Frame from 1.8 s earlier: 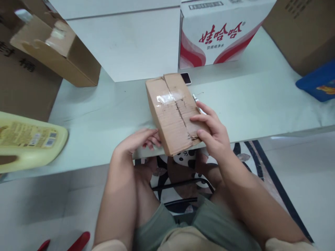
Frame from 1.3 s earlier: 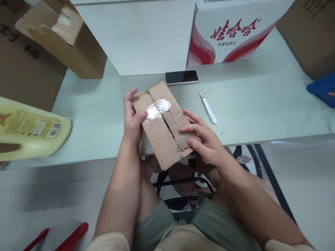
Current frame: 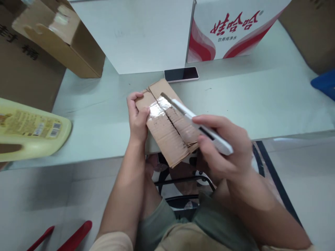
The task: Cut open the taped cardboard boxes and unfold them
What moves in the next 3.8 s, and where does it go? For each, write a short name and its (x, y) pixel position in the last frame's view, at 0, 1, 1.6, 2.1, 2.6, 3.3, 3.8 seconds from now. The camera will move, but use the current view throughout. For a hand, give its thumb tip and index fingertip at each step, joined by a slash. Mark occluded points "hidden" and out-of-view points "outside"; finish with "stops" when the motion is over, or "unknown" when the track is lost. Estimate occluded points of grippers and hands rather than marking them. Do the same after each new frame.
white utility knife: (198, 124) (183, 125) (181, 125) (183, 125) (185, 128) (193, 133) (226, 100)
right hand: (199, 137)/(191, 126) (186, 134)/(174, 126) (182, 132)/(172, 123) (186, 132)/(174, 125) (189, 134)/(175, 129) (198, 138)/(184, 135) (219, 112)/(218, 101)

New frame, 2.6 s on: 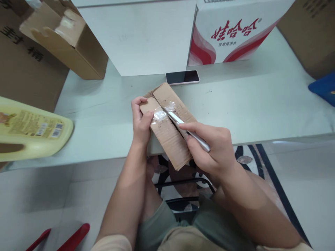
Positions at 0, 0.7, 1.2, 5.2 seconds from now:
small taped brown cardboard box: (169, 126) (169, 126) (171, 126) (164, 107)
white utility knife: (187, 130) (196, 135) (226, 104) (228, 102)
left hand: (154, 113)/(145, 102) (153, 113)/(145, 101) (150, 111)/(141, 99) (112, 101)/(126, 96)
right hand: (190, 136)/(177, 131) (199, 140)/(186, 137) (219, 115)/(219, 104) (211, 114)/(213, 112)

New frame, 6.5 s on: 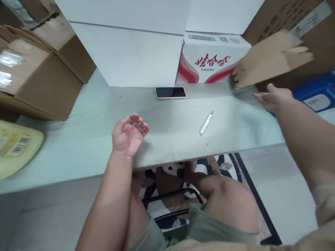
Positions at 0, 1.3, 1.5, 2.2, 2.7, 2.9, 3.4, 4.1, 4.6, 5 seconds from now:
small taped brown cardboard box: (272, 59) (242, 71) stops
small taped brown cardboard box: (37, 82) outside outside (183, 123) (178, 137) (175, 139) (172, 143) (174, 140) (160, 136) (173, 125)
left hand: (130, 117)/(134, 118) (63, 131)/(63, 135) (46, 145)/(44, 148) (110, 114)/(119, 112) (137, 109)/(140, 110) (144, 114)/(140, 112) (150, 117)/(150, 114) (163, 127)/(164, 128) (138, 121)/(142, 129) (143, 118)/(140, 115)
right hand: (262, 89)/(259, 89) (13, 104)/outside (50, 99)/(36, 94) (203, 147)/(217, 134) (202, 146)/(206, 132) (196, 151)/(193, 140) (195, 154)/(185, 147) (193, 156)/(185, 147) (191, 137)/(180, 144) (201, 140)/(194, 120)

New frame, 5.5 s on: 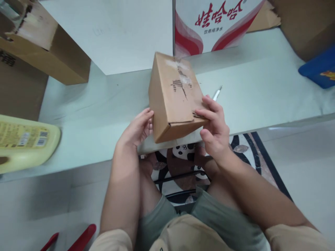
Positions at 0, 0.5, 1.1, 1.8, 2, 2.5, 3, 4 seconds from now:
small taped brown cardboard box: (175, 98) (157, 122) (161, 122) (166, 123) (164, 126) (163, 127) (162, 128) (167, 125)
white utility knife: (217, 94) (217, 94) (214, 100) (191, 77) (156, 111) (157, 119) (152, 120) hidden
left hand: (156, 111)/(158, 112) (134, 106)/(122, 89) (134, 108)/(124, 97) (137, 108)/(133, 97) (137, 109)/(134, 97) (137, 111)/(134, 100) (137, 112)/(134, 100) (132, 109)/(133, 98)
right hand: (200, 131)/(193, 115) (188, 135)/(185, 137) (203, 113)/(204, 103) (219, 102)/(202, 82) (172, 113)/(169, 98) (169, 117)/(170, 120) (167, 121)/(158, 117) unknown

